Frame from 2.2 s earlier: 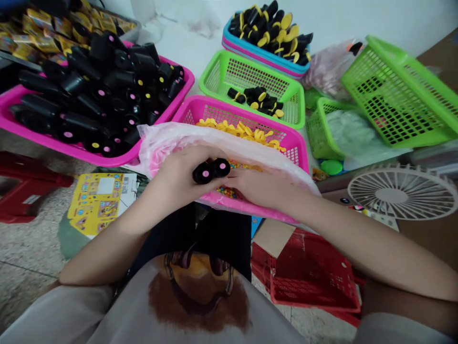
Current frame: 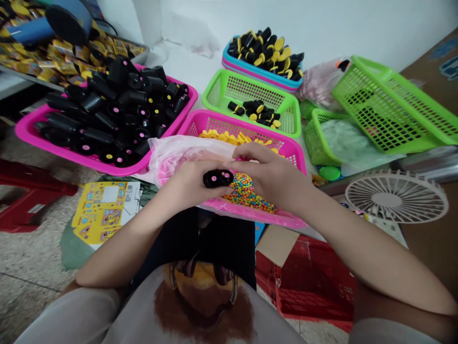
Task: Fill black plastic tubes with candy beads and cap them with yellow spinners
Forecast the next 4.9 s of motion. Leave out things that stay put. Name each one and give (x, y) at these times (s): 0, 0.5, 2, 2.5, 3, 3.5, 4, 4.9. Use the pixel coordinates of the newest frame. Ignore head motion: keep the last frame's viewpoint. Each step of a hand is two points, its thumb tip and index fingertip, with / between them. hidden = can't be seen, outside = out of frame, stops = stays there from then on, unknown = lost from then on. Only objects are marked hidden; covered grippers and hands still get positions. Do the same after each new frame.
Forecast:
black plastic tube: (225, 178) (214, 161) (215, 164) (215, 161) (213, 162) (235, 178) (251, 210) (257, 230)
black plastic tube: (212, 179) (196, 166) (203, 166) (202, 167) (199, 167) (215, 185) (232, 214) (236, 233)
small pink scoop: (241, 176) hidden (214, 159) (239, 167) (230, 186) stops
yellow spinner cap: hidden hidden hidden hidden hidden (281, 171) (261, 212) (268, 234)
left hand: (230, 187)/(234, 173) (223, 171)/(218, 152) (222, 169)/(223, 155) (225, 169)/(224, 158) (226, 171)/(220, 158) (244, 193)/(242, 169) (268, 226)/(250, 171) (272, 249)/(259, 181)
right hand: (248, 166)/(221, 174) (232, 184)/(222, 189) (225, 154)/(201, 161) (254, 148)/(232, 151) (256, 153)/(248, 144) (274, 170)/(270, 144) (257, 226)/(258, 203) (273, 234)/(263, 226)

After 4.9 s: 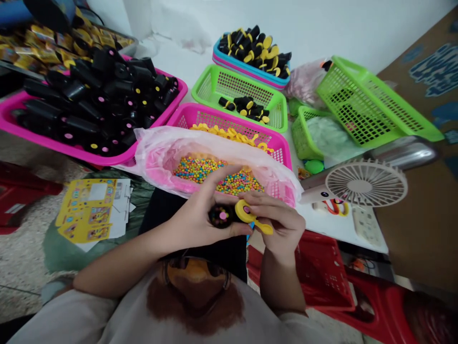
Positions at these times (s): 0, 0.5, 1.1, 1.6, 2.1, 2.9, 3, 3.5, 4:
black plastic tube: (240, 213) (237, 222) hidden hidden hidden hidden hidden hidden hidden
black plastic tube: (220, 216) (219, 226) (197, 220) (204, 205) (203, 201) (208, 209) (207, 210) (206, 213) (214, 220)
yellow spinner cap: (250, 216) (239, 220) hidden hidden hidden hidden hidden hidden hidden
yellow spinner cap: hidden hidden hidden (244, 136) (214, 193) (211, 201) (210, 203) (214, 202) (226, 208)
left hand: (253, 229)/(242, 168) (238, 236)/(255, 187) (226, 227)/(215, 224) (225, 211)/(216, 200) (223, 207)/(210, 175) (206, 185)/(208, 173) (207, 184)/(207, 173) (211, 181)/(213, 170) (219, 188)/(223, 178)
right hand: (255, 216)/(245, 208) (236, 224)/(229, 214) (258, 103)/(257, 101) (246, 138)/(242, 139) (226, 198)/(208, 191) (215, 208)/(202, 201) (210, 212)/(203, 203) (202, 216)/(205, 199) (215, 217)/(218, 204)

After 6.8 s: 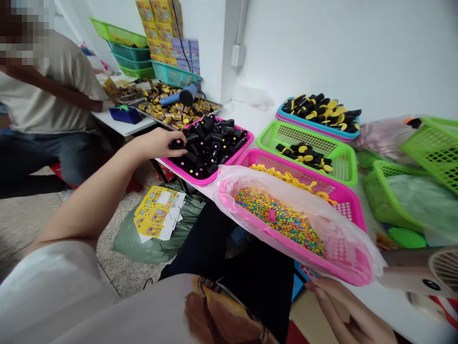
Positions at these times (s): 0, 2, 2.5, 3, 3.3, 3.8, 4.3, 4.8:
small pink scoop: (272, 215) hidden hidden (270, 192) (279, 193) (268, 204) (261, 211) (275, 200)
black plastic tube: (179, 143) (254, 192) (258, 194) (260, 196) (260, 195) (257, 190) stops
black plastic tube: (172, 144) (237, 194) (243, 199) (249, 199) (248, 198) (244, 192) stops
left hand: (185, 152)/(184, 146) (261, 206)/(260, 175) (262, 204)/(265, 186) (264, 206)/(272, 190) (263, 205)/(271, 190) (261, 199)/(263, 181) (262, 198)/(263, 184) (262, 197)/(265, 184)
right hand: (318, 296)/(311, 287) (259, 204)/(249, 204) (266, 213)/(254, 211) (281, 192)/(263, 189) (289, 187)/(264, 188) (254, 206)/(246, 211) (261, 215)/(247, 212) (275, 203)/(269, 197)

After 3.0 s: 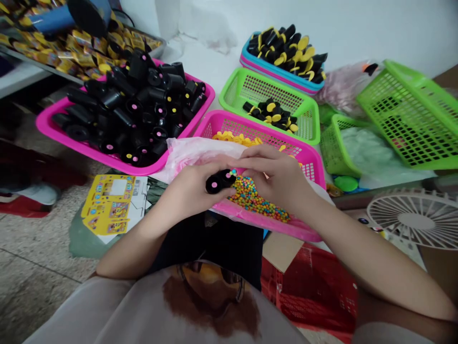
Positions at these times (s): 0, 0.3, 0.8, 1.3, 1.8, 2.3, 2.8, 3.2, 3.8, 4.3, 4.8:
small pink scoop: (238, 172) (249, 174) (238, 184) (231, 190) (245, 179) (215, 166) (231, 168) (269, 189) stops
black plastic tube: (227, 178) (227, 177) (222, 170) (221, 170) (222, 169) (218, 171) (221, 171) (222, 170) (222, 172) (249, 199) (274, 215)
black plastic tube: (214, 183) (213, 183) (207, 176) (204, 174) (207, 174) (208, 171) (210, 174) (208, 175) (206, 176) (230, 203) (251, 220)
yellow spinner cap: hidden hidden hidden hidden hidden hidden hidden hidden (282, 147) (298, 195) (319, 203)
left hand: (232, 189)/(240, 168) (232, 188)/(240, 167) (228, 182)/(229, 157) (229, 181)/(229, 162) (229, 179)/(231, 162) (226, 175)/(226, 162) (230, 179)/(232, 163) (228, 180)/(229, 162) (229, 182)/(229, 164) (255, 208)/(257, 192) (285, 234)/(281, 198)
right hand: (251, 169)/(229, 169) (260, 164)/(230, 169) (223, 186)/(215, 193) (231, 194)/(216, 195) (244, 184)/(237, 177) (224, 164)/(204, 174) (246, 158)/(222, 172) (275, 152)/(258, 154) (285, 151)/(281, 147) (304, 206)/(299, 192) (329, 222)/(330, 196)

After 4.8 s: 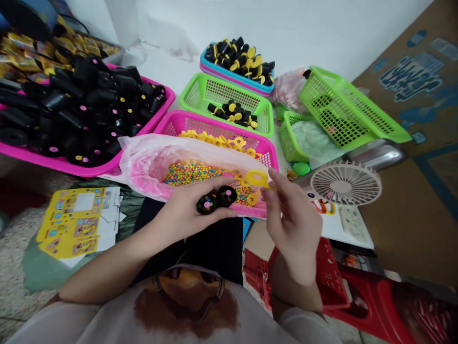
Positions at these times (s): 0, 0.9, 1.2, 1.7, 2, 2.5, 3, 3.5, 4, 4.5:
black plastic tube: (226, 196) (217, 203) (215, 205) (211, 215) (211, 214) (242, 103) hidden hidden hidden hidden
black plastic tube: (207, 204) (202, 210) (199, 211) (197, 219) (198, 219) (183, 188) (187, 181) (208, 195) (204, 208) (207, 214)
yellow spinner cap: (258, 179) (220, 198) (226, 200) (221, 214) (214, 211) (243, 96) hidden hidden hidden hidden
yellow spinner cap: hidden hidden hidden (238, 182) (238, 182) (238, 182) (234, 184) (228, 186) (207, 204) (207, 206)
left hand: (235, 210)/(233, 180) (226, 215)/(214, 168) (228, 216)/(211, 163) (220, 227)/(209, 164) (214, 229)/(214, 168) (205, 193)/(199, 166) (193, 189)/(185, 169) (211, 207)/(201, 186) (192, 192)/(190, 178) (203, 181)/(207, 173)
right hand: (268, 194)/(262, 170) (225, 222)/(218, 198) (208, 221)/(224, 196) (222, 229)/(213, 215) (211, 215)/(201, 201) (239, 105)/(246, 97) (243, 177)/(236, 183) (239, 192)/(229, 189) (203, 219)/(193, 200) (207, 210)/(195, 195)

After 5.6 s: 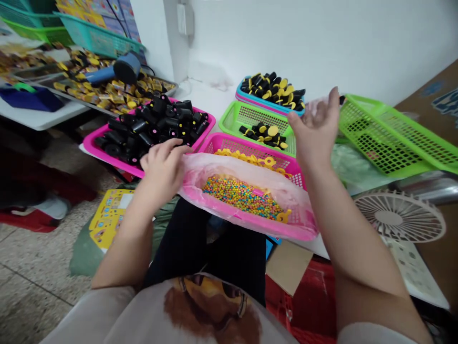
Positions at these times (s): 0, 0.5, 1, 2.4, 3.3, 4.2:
small pink scoop: (258, 192) (259, 190) (261, 192) (243, 186) (253, 199) hidden
black plastic tube: hidden hidden (229, 186) (233, 190) (232, 190) (248, 215)
yellow spinner cap: (283, 216) (283, 216) (283, 216) hidden (282, 218) (252, 210)
left hand: (184, 161)/(191, 152) (182, 150)/(180, 148) (232, 193)/(241, 171) (235, 198)/(238, 188) (237, 198)/(238, 187) (254, 221)/(255, 201)
right hand: (288, 115)/(322, 81) (258, 188)/(251, 191) (256, 197)/(255, 193) (250, 184)/(232, 182) (285, 214)/(279, 221) (266, 224)/(258, 212)

